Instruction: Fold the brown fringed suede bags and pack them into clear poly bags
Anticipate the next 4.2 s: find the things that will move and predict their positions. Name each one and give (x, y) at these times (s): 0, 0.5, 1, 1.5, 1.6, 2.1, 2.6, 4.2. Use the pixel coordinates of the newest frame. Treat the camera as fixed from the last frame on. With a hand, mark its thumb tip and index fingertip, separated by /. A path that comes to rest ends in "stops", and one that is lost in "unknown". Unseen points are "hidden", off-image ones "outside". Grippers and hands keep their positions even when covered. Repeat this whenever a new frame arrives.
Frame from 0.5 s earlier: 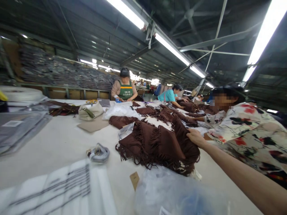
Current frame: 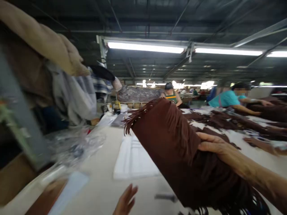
brown fringed suede bag: (184, 152) hidden hidden hidden hidden (149, 195) outside outside
right hand: (194, 148)/(184, 137) outside outside outside/(218, 214) outside/(214, 208) (190, 183)/(189, 175) outside unknown

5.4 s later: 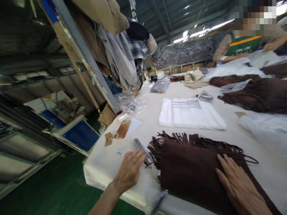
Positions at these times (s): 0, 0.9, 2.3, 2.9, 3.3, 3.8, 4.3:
brown fringed suede bag: (200, 173) (200, 173) (200, 173) (198, 170) (200, 170) (207, 175) (206, 177)
plastic-wrapped strap with tag: (143, 150) (148, 200) (165, 202) (165, 200) outside stops
left hand: (139, 164)/(147, 158) (155, 171)/(160, 173) (164, 179)/(161, 193) (153, 157)/(172, 161) (154, 143)/(159, 141) (205, 175)/(193, 150) (168, 146)/(167, 145)
right hand: (225, 183)/(210, 167) (225, 184)/(213, 169) (226, 184)/(215, 170) (226, 185)/(211, 170) (227, 185)/(212, 170) (224, 179)/(211, 168) (281, 172)/(269, 165)

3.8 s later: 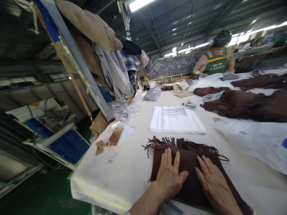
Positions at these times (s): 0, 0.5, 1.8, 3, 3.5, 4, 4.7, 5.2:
brown fringed suede bag: (188, 174) (186, 175) (188, 152) (185, 160) stops
small clear plastic sheet: hidden hidden hidden hidden hidden outside (192, 163) (183, 153)
left hand: (187, 174)/(177, 153) (155, 150)/(154, 149) (182, 147)/(189, 146) unknown
right hand: (202, 177)/(193, 168) (238, 164)/(233, 160) (203, 157)/(190, 149) outside outside/(279, 148) outside (204, 162)/(201, 158) (194, 147)/(190, 143)

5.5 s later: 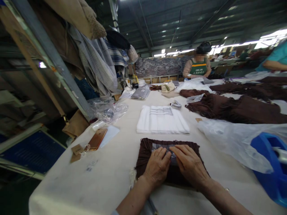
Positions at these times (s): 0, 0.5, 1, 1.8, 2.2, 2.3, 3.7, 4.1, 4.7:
small clear plastic sheet: (167, 153) (164, 154) (165, 154) (168, 150) (170, 140) (171, 135) stops
plastic-wrapped strap with tag: hidden (132, 199) (141, 182) (152, 158) (168, 145) (176, 138) stops
left hand: (169, 161)/(171, 153) (129, 208)/(125, 198) unknown
right hand: (178, 154)/(171, 148) (172, 159)/(167, 152) (172, 158)/(167, 151) (174, 159)/(168, 148) (171, 133)/(168, 128) (169, 131)/(168, 128) (183, 129)/(179, 128) (191, 131)/(187, 126) (189, 126)/(193, 128)

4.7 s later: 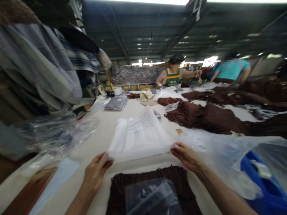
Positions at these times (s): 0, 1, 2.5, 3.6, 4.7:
brown fringed suede bag: (152, 193) (152, 193) outside outside outside
clear poly bag with printed text: (140, 137) (143, 155) (142, 188) outside outside
left hand: (106, 156)/(105, 156) (105, 185)/(108, 181) outside outside unknown
right hand: (170, 147)/(173, 148) (182, 172)/(184, 179) outside outside outside

